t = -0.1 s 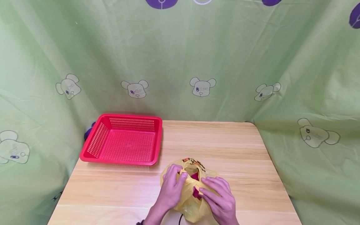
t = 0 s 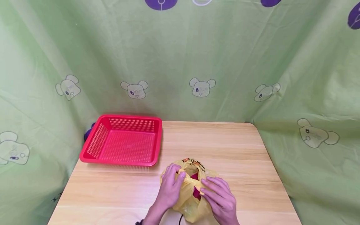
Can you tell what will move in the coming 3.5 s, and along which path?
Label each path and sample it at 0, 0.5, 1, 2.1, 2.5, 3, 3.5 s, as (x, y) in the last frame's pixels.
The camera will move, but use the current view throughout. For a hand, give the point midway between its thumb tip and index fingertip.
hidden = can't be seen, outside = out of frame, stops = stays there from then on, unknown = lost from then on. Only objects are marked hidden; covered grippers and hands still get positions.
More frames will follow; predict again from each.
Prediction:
left hand: (193, 172) (188, 169) (184, 168) (174, 168) (171, 169) (166, 167) (167, 165)
right hand: (210, 191) (215, 191) (221, 192) (233, 193) (236, 195) (244, 195) (246, 191)

